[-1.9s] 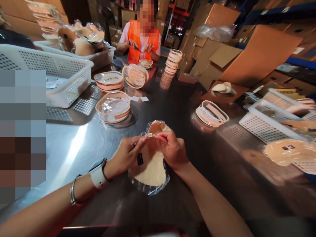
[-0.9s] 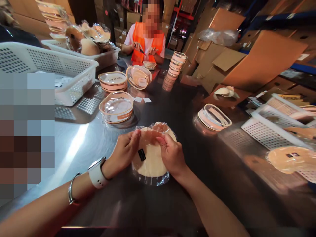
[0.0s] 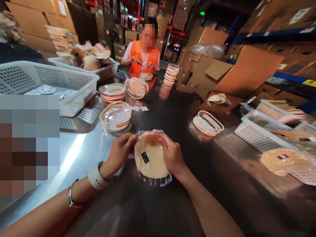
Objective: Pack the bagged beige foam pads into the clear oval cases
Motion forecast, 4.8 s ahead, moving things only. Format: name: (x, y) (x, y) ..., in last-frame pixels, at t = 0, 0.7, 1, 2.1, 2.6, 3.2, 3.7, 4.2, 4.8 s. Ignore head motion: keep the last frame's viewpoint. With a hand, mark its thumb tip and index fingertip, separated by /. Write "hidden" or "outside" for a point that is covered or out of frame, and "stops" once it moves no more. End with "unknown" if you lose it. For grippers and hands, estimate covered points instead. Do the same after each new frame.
bagged beige foam pad with black label: (152, 158) (156, 157) (154, 157) (180, 118) (136, 148) (131, 162) stops
plain bagged beige foam pad: (158, 136) (158, 136) (158, 136) (158, 136) (158, 136) (159, 146) (161, 142) (145, 151) (143, 173)
left hand: (140, 135)/(136, 145) (145, 143)/(137, 146) (138, 153)/(139, 148) unknown
right hand: (160, 138)/(154, 137) (160, 140)/(157, 139) (159, 141)/(157, 140) (185, 128)/(188, 131) (148, 150)/(151, 141) (163, 138)/(168, 128) (168, 133)/(168, 132) (155, 147)/(161, 147) (156, 152)/(153, 154)

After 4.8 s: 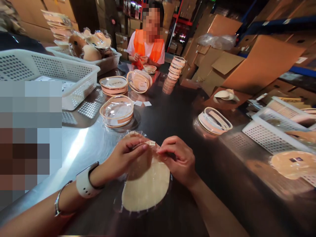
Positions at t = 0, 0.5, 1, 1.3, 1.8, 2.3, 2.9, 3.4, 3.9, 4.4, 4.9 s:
bagged beige foam pad with black label: (132, 161) (132, 161) (132, 161) (132, 161) (132, 161) (132, 161) (160, 165) (148, 173) (143, 134) (152, 137) (135, 127)
plain bagged beige foam pad: (146, 179) (144, 180) (143, 181) (145, 178) (113, 136) (108, 144) (110, 170) (114, 179) (114, 179) (114, 179) (120, 177)
left hand: (149, 144)/(156, 146) (146, 147)/(145, 150) (148, 147)/(141, 150) (145, 147)/(140, 147) (117, 115)/(108, 108) (121, 128)/(121, 128) (128, 151)/(135, 148) (147, 157)/(151, 152) unknown
right hand: (159, 151)/(156, 153) (154, 150)/(157, 150) (154, 153)/(157, 150) (152, 151)/(154, 146) (158, 140)/(157, 139) (154, 141)/(152, 138) (164, 145)/(157, 147) (151, 154)/(147, 151) (149, 151)/(147, 153) (151, 147)/(148, 149) (106, 224)/(108, 187)

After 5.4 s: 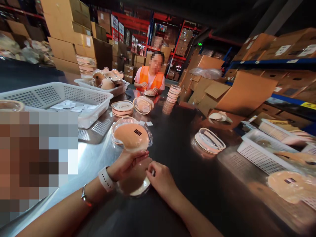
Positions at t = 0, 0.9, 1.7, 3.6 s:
bagged beige foam pad with black label: (132, 137) (134, 141) (137, 144) hidden
plain bagged beige foam pad: (134, 179) (146, 193) (146, 186) (152, 174)
left hand: (145, 151)/(146, 148) (148, 151)/(147, 154) (150, 159)/(149, 153) (146, 164)/(148, 165)
right hand: (148, 171)/(147, 171) (145, 168)/(144, 163) (151, 158)/(148, 160) (155, 167)/(155, 168)

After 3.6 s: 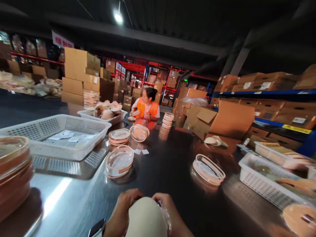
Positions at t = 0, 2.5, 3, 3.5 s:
bagged beige foam pad with black label: hidden (147, 175) (154, 178) (134, 162)
plain bagged beige foam pad: (147, 219) outside (143, 221) (140, 209)
stack of clear oval cases with white insert: (119, 161) (119, 161) (94, 174) (57, 193)
left hand: (141, 204)/(143, 205) (146, 202)/(152, 190) (145, 176)/(156, 189) (136, 171)/(140, 174)

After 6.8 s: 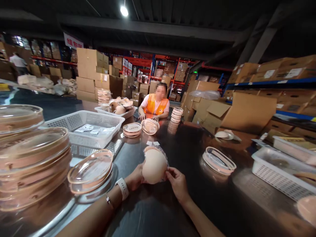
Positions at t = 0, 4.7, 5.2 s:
plain bagged beige foam pad: (155, 165) (179, 164) (179, 164)
left hand: (156, 165)/(158, 166) (137, 162)/(136, 158) (146, 170)/(149, 167)

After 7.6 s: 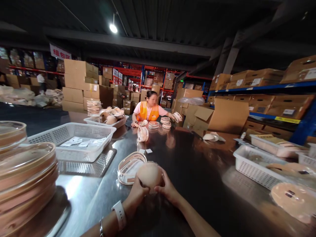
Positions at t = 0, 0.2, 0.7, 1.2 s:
plain bagged beige foam pad: (149, 176) (147, 181) (148, 183) (171, 162)
left hand: (149, 188)/(146, 172) (146, 176)/(144, 166) (144, 173)/(144, 169) (134, 171)/(139, 167)
right hand: (158, 191)/(157, 167) (157, 191)/(159, 165) (152, 199)/(156, 169) (172, 169)/(177, 159)

